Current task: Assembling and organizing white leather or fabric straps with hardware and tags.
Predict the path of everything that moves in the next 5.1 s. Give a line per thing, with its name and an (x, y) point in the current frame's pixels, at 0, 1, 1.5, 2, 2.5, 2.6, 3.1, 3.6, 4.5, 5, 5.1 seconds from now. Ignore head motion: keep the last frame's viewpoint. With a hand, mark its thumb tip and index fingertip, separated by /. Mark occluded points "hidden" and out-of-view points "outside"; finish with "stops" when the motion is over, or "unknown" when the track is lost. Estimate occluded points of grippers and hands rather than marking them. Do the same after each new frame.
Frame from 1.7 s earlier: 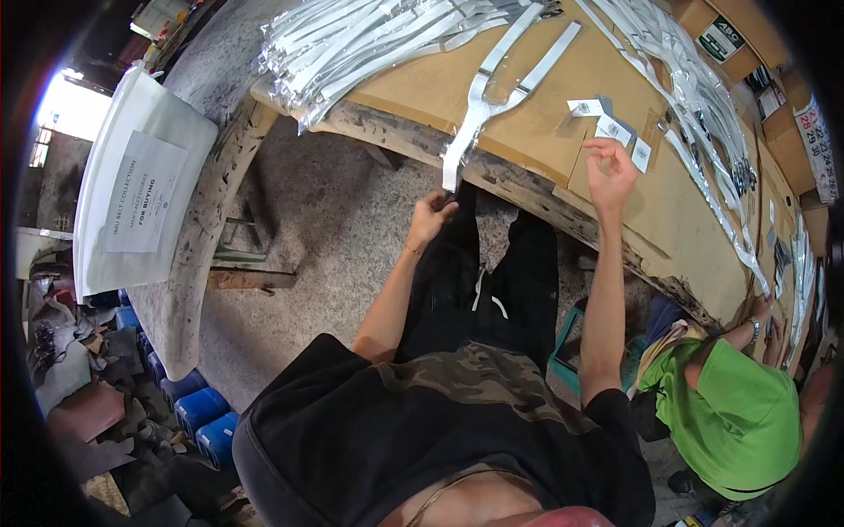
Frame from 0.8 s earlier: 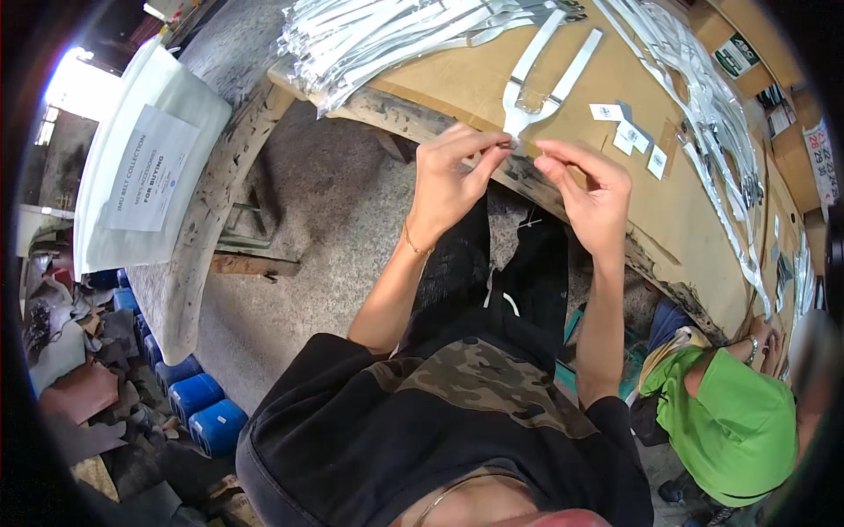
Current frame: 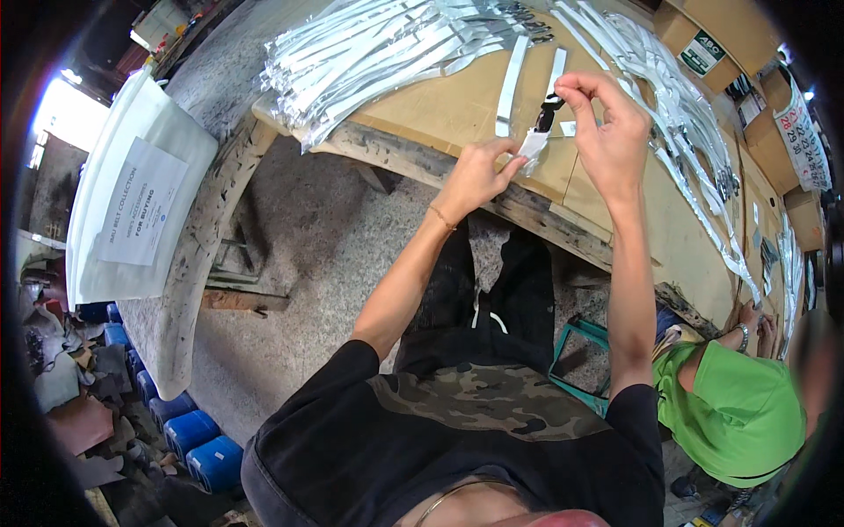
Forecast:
white Y-shaped suspenders with black hook in clear sleeve: (526, 153) (536, 159) (521, 178) (518, 196) (524, 203) (522, 204) (541, 186) (543, 220) stops
gray and white hang tag: hidden (511, 229) (522, 217) (532, 206) (556, 147) (561, 143) (549, 141) (538, 155) (539, 161) stops
left hand: (520, 156)/(515, 147) (534, 133)/(542, 142) (535, 161)/(547, 167) (540, 173)/(551, 179) (547, 171)/(562, 151) (547, 172)/(560, 148) (561, 165)/(561, 166) (564, 172)/(567, 178) (565, 183)/(566, 187) stops
right hand: (566, 88)/(565, 80) (548, 139)/(551, 127) (551, 167)/(544, 151) (570, 150)/(565, 155) (635, 123)/(620, 121) (636, 120)/(623, 117) (597, 149)/(591, 137) (579, 180)/(577, 173) (594, 196)/(588, 179) (585, 199)/(586, 192) (586, 198)/(588, 185)

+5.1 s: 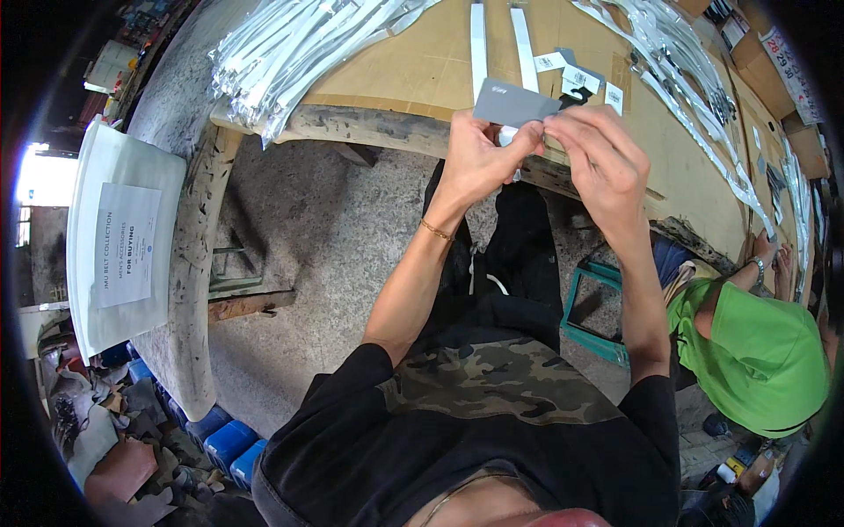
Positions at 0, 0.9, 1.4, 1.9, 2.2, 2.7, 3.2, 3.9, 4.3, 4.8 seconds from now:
white Y-shaped suspenders with black hook in clear sleeve: (516, 171) (524, 180) (526, 175) (523, 176) (529, 177) (516, 178) (539, 170) (530, 158) (522, 164) (535, 149)
gray and white hang tag: (514, 104) (559, 126) (566, 112) (559, 118) (555, 111) (549, 117) (562, 100) (550, 97) (544, 128) (547, 107)
left hand: (539, 126)/(543, 132) (551, 131)/(554, 101) (545, 149)/(530, 103) (548, 149)/(539, 122) (550, 150)/(542, 124) (541, 131)/(529, 123) (548, 119)/(544, 126) (552, 100)/(548, 101) (552, 103)/(551, 101) (544, 87)/(550, 93)
right hand: (562, 135)/(561, 120) (583, 106)/(581, 104) (585, 104)/(590, 114) (574, 109)/(587, 116) (572, 99)/(585, 110) (562, 106)/(576, 111) (567, 87)/(580, 90) (565, 73)/(567, 68) (566, 109)/(561, 98) (565, 96)/(561, 83)

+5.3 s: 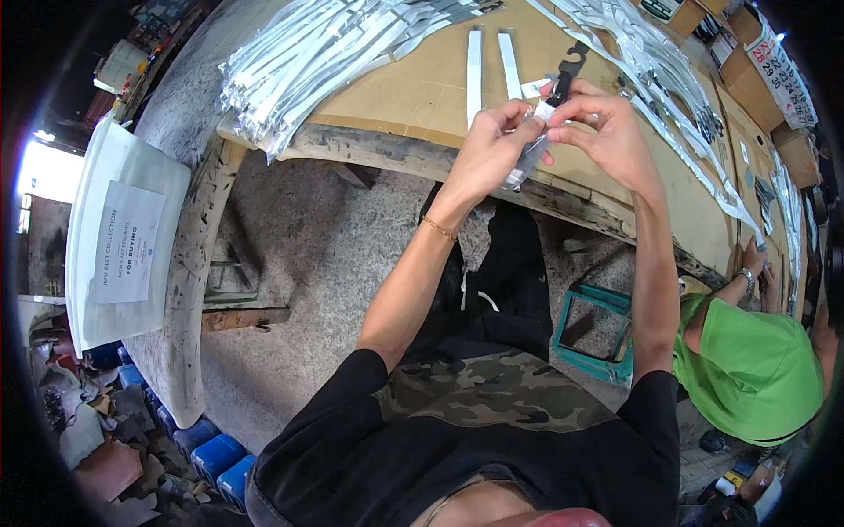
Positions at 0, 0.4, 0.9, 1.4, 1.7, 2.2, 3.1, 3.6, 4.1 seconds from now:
white Y-shaped suspenders with black hook in clear sleeve: (512, 179) (522, 168) (516, 179) (521, 172) (523, 158) (518, 153) (525, 156) (523, 170) (507, 156)
gray and white hang tag: (530, 153) (548, 122) (537, 142) (533, 131) (537, 98) (537, 75) (539, 79) (544, 118) (554, 99)
left hand: (538, 123)/(549, 127) (535, 137)/(541, 144) (529, 126)/(531, 138) (518, 94)/(532, 105) (550, 120)/(550, 118) (537, 102)/(537, 91) (546, 90)/(553, 84) (539, 68)/(562, 79) (555, 61)/(580, 88)
right hand: (551, 135)/(551, 124) (575, 93)/(573, 93) (552, 113)/(541, 108) (549, 104)/(563, 99) (562, 71)/(573, 73) (572, 47)/(577, 46) (563, 31)/(556, 20) (559, 57)/(556, 48) (578, 39)/(598, 26)

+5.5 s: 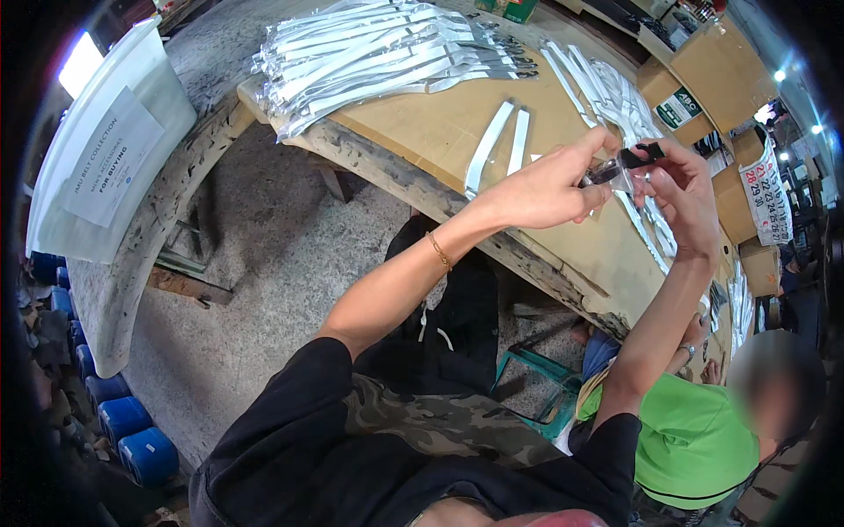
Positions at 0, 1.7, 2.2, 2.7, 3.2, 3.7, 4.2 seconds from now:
white Y-shaped suspenders with black hook in clear sleeve: (494, 188) (503, 244) (512, 232) (509, 230) (525, 218) (519, 224) (528, 221)
gray and white hang tag: (596, 177) (539, 239) (552, 212) (548, 204) (567, 183) (560, 186) (560, 188)
left hand: (606, 192)/(613, 163) (581, 244)/(575, 249) (585, 197)/(581, 204) (573, 178)/(586, 170) (588, 158)/(585, 186) (592, 167)/(583, 183) (583, 159)/(593, 168)
right hand: (648, 175)/(634, 153) (598, 183)/(584, 174) (613, 173)/(615, 156) (602, 157)/(609, 128) (630, 117)/(634, 100) (714, 101)/(696, 84) (653, 131)/(661, 65)

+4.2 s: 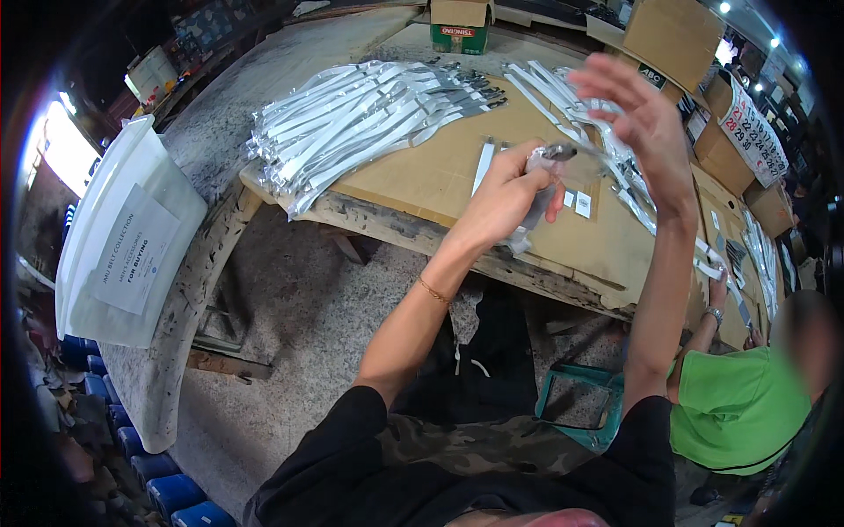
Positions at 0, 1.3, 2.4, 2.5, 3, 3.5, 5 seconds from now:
white Y-shaped suspenders with black hook in clear sleeve: (518, 241) (503, 222) (532, 102) (530, 107) (454, 117) (408, 141) hidden
gray and white hang tag: (538, 204) (533, 98) outside outside (539, 71) (471, 121) hidden
left hand: (550, 172)/(563, 177) (567, 26)/(575, 39) (483, 244)/(568, 237) (486, 297)/(563, 300) (330, 242)/(333, 229) (338, 165)/(330, 139) (444, 175)/(446, 175)
right hand: (595, 126)/(589, 61) outside unknown

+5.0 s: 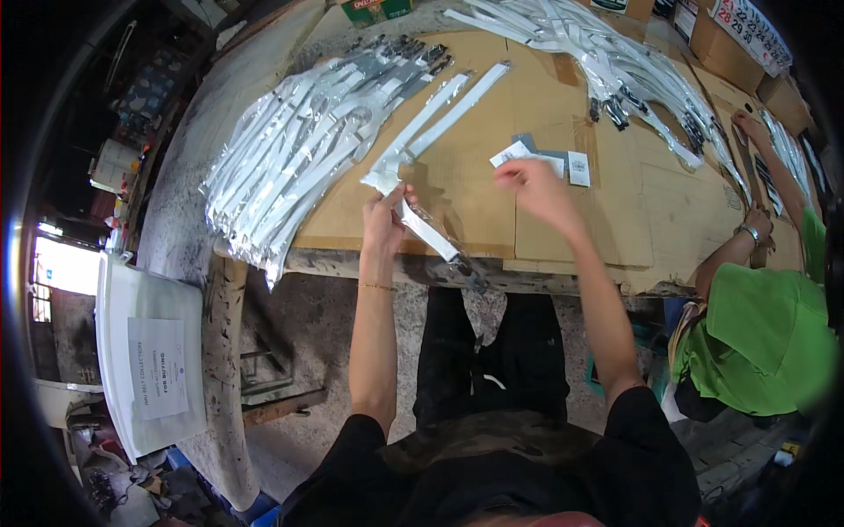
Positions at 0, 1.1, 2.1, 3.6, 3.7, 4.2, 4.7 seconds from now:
white Y-shaped suspenders with black hook in clear sleeve: (389, 171) (412, 217) (404, 230) (415, 214) (415, 172) (404, 263) (397, 284)
gray and white hang tag: (509, 155) (509, 155) hidden hidden hidden hidden (518, 414)
left hand: (400, 187)/(403, 184) (403, 303)/(369, 299) (360, 259)/(372, 254) (364, 151)/(294, 140) (387, 162)/(307, 148) (327, 296)/(300, 180) (303, 287)/(269, 251)
right hand: (502, 183)/(498, 177) (559, 116)/(558, 114) (530, 105)/(518, 84) (215, 106)/(227, 88) (218, 106)/(233, 100) (486, 142)/(384, 101) (426, 346)/(405, 320)

